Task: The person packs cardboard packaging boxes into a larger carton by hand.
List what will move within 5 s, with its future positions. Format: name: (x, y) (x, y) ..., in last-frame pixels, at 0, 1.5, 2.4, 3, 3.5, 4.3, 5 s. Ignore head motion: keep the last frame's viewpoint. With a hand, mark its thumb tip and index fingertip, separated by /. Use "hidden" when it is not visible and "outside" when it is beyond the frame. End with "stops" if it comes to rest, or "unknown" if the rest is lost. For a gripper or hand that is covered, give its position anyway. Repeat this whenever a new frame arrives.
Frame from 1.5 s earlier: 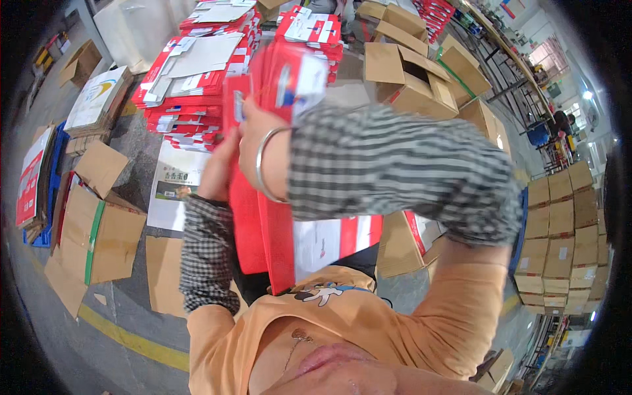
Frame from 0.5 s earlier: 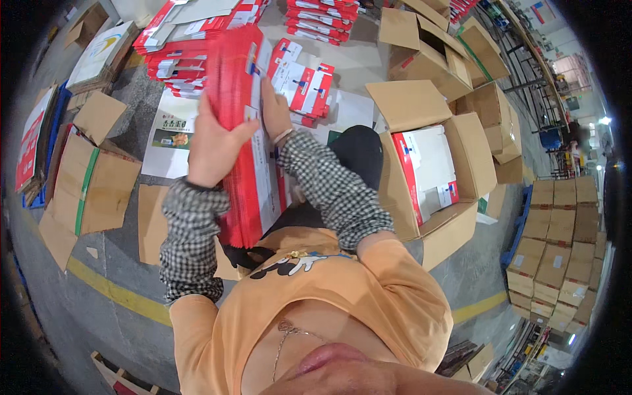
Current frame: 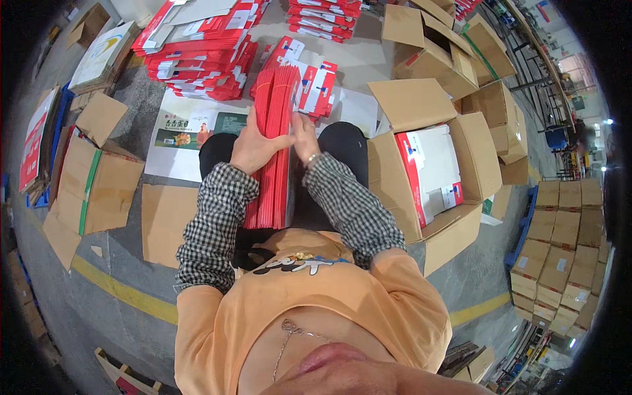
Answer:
thick bundle of flat red-and-white boxes: (274, 148) (284, 150) (291, 148) stops
right hand: (295, 111)/(289, 114) (305, 122)/(312, 116) (312, 124)/(315, 115) (309, 126)/(321, 120) (304, 128)/(322, 122) (306, 127)/(319, 106) (306, 131)/(314, 126)

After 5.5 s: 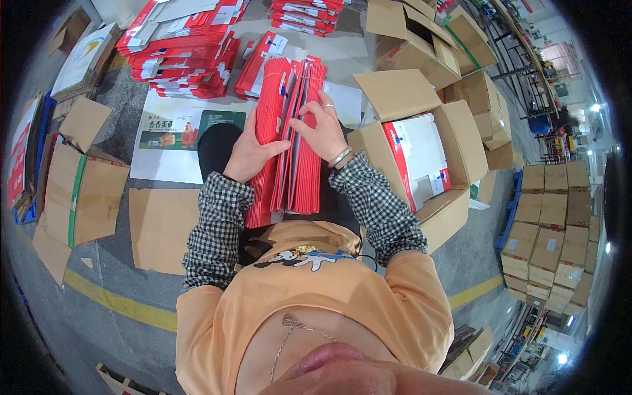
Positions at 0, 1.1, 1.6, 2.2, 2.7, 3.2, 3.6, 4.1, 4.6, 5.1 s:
thick bundle of flat red-and-white boxes: (286, 139) (290, 141) (293, 140) (292, 140) (295, 141) stops
left hand: (287, 142)/(262, 105) (287, 147)/(261, 105) (293, 144)/(276, 111) (291, 141)/(277, 113) (293, 145)/(278, 113) (296, 147)/(282, 113) stops
right hand: (293, 123)/(306, 113) (308, 124)/(298, 105) (289, 129)/(311, 121) (297, 129)/(301, 122) (299, 127)/(299, 118) (297, 129)/(303, 121) (305, 128)/(305, 115) (304, 124)/(310, 111) (306, 126)/(308, 114) (295, 133)/(304, 117)

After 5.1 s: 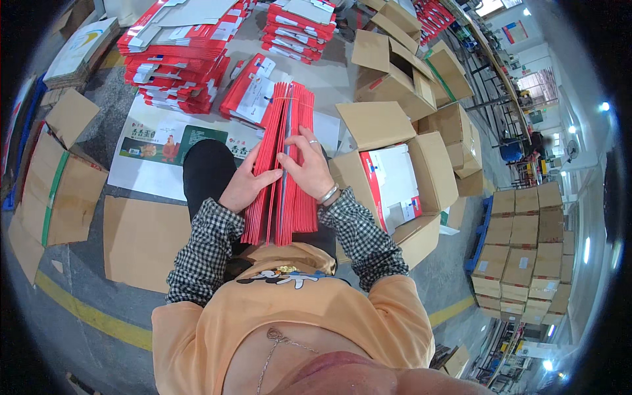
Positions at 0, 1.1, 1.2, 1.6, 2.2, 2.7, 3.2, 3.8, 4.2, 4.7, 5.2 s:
thick bundle of flat red-and-white boxes: (282, 164) (282, 163) (283, 164) (283, 163) (284, 163) (285, 162) (284, 163) (287, 163) (288, 159) (232, 189) (205, 158)
left hand: (280, 170)/(271, 139) (279, 170)/(268, 140) (279, 170)/(269, 140) (279, 170)/(270, 141) (275, 168)/(269, 143) (269, 169)/(265, 149) (266, 170)/(265, 154) (264, 173)/(264, 155) (288, 168)/(264, 138) (164, 211)/(161, 183) (114, 208)/(134, 192)
right hand: (280, 157)/(289, 143) (280, 152)/(288, 138) (279, 153)/(289, 138) (278, 152)/(285, 140) (282, 151)/(287, 137) (289, 152)/(282, 139) (276, 158)/(290, 146) (286, 157)/(276, 136) (301, 161)/(292, 129) (305, 168)/(290, 147) (258, 107)/(256, 107)

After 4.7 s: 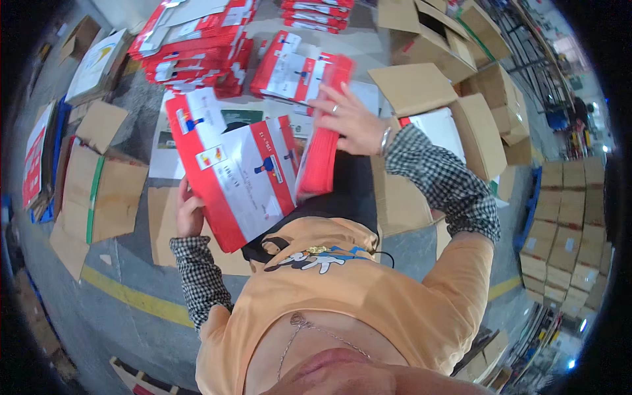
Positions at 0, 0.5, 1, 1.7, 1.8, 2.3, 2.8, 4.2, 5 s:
thick bundle of flat red-and-white boxes: (262, 168) (233, 140) (259, 115) (436, 168) (429, 163) (442, 151) stops
banded bundle of flat red-and-white boxes: (293, 72) (293, 72) (293, 72) (293, 72) (293, 72) (293, 72) (293, 72) (237, 97) (216, 128)
small stack of gray-backed flat boxes: hidden hidden hidden hidden hidden hidden hidden (297, 15) (291, 62)
left hand: (198, 196)/(194, 170) (152, 200)/(171, 182) (175, 119)/(177, 113) (470, 126)/(470, 123) (479, 113)/(484, 120) outside (287, 47)/(279, 47) (199, 111)/(184, 98) (172, 140)/(156, 138)
right hand: (336, 139)/(317, 119) (275, 83)/(276, 83) (312, 90)/(312, 89) (446, 190)/(449, 197) (439, 188)/(445, 198) (355, 84)/(355, 83) (333, 97)/(336, 102) (319, 29)/(317, 34) (320, 55)/(326, 65)

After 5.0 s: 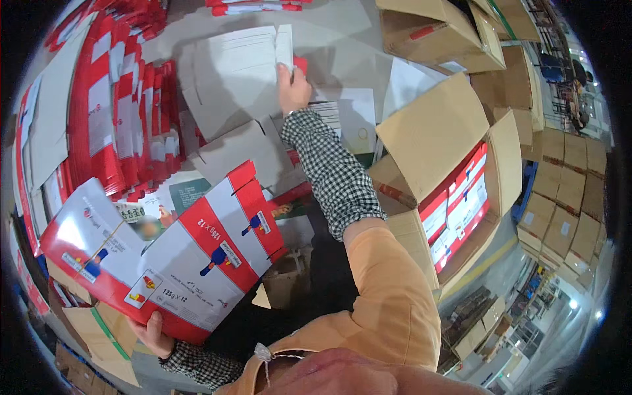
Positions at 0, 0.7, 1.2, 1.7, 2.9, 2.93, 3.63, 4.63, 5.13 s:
banded bundle of flat red-and-white boxes: (178, 257) (163, 259) (154, 268) (258, 329) (257, 317) (257, 318) (244, 315) (178, 326) (178, 326)
loose stack of flat red-and-white boxes: (247, 158) (259, 174) (268, 186) (343, 206) (244, 240) (259, 226) (353, 301) (243, 341) (192, 298)
small stack of gray-backed flat boxes: (237, 79) (241, 104) stops
left hand: (150, 313)/(128, 294) (134, 325)/(114, 304) (130, 331)/(114, 317) (208, 346)/(194, 326) (211, 317)/(208, 301) (211, 317)/(208, 301) (212, 328)/(196, 308) (187, 337)/(219, 309) (205, 322)/(210, 298)
right hand: (278, 65)/(290, 72) (267, 179)/(265, 165) (272, 180)/(270, 169) (549, 168)/(511, 157) (324, 291)/(325, 257) (349, 281)/(354, 243) (423, 335)/(424, 314) (333, 373)/(332, 354) (285, 384)/(265, 381)

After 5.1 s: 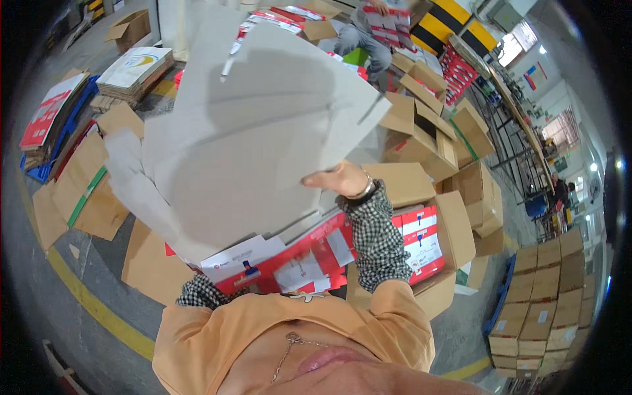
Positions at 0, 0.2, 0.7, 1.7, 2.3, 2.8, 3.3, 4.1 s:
loose stack of flat red-and-white boxes: (257, 158) (286, 182) (314, 208) (281, 225) (247, 234) (309, 205) (299, 208) (291, 200)
left hand: (213, 213)/(230, 205) (243, 212)/(250, 203) (245, 175)/(246, 167) (243, 211)/(234, 195) (214, 220)/(199, 210) (273, 193)/(275, 165) (295, 185)/(301, 157) (288, 179)/(294, 153)
right hand: (303, 175)/(295, 165) (321, 146)/(316, 137) (396, 152)/(401, 141) (341, 209)/(344, 210) (344, 215)/(347, 218) (325, 131)/(327, 132) (328, 131)/(328, 133) (327, 120)/(325, 123)

